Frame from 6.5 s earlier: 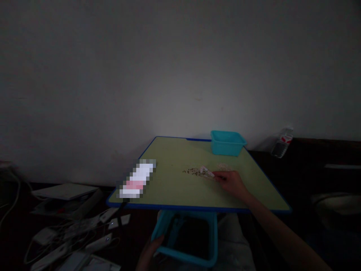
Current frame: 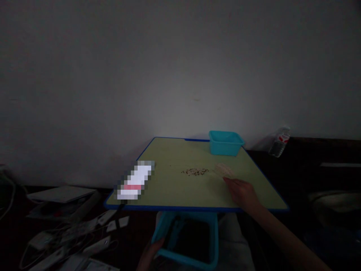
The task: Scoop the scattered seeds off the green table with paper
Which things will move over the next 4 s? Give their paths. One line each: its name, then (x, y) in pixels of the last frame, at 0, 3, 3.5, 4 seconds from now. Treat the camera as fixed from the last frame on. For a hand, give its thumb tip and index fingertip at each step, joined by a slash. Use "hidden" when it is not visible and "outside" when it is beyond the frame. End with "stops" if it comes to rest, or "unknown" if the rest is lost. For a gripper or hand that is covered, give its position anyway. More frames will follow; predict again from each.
folded white paper: (221, 173) (218, 168) (216, 165) (219, 165)
right hand: (233, 187)/(224, 180) (226, 178)/(220, 171) (224, 174)/(218, 169) (227, 175)/(222, 170)

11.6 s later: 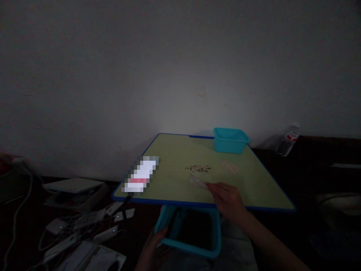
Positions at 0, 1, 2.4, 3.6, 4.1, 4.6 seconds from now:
folded white paper: (198, 181) (197, 164) (195, 166) (195, 166) (194, 168) (193, 170)
small dark seeds: (199, 169) (197, 169) (196, 172) (195, 173) stops
right hand: (214, 192)/(204, 185) (207, 167)/(202, 165) (206, 169)/(200, 167) (205, 171)/(200, 168) stops

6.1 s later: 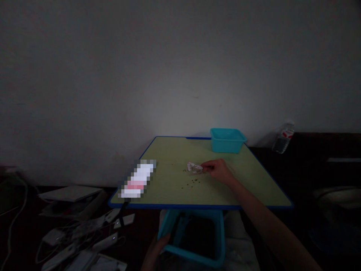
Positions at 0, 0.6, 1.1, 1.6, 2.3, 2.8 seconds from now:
folded white paper: (195, 167) (193, 171) (195, 168) (191, 169) (190, 173) (195, 180)
left hand: (169, 230)/(167, 230) (169, 230)/(168, 228) (168, 230)/(169, 228) (168, 231)/(168, 229) (168, 229)/(167, 219) (163, 230)/(160, 227)
right hand: (205, 169)/(200, 167) (205, 171)/(199, 169) (206, 170)/(200, 168) (202, 175)/(195, 172) (201, 178)/(194, 175) (207, 186)/(200, 183)

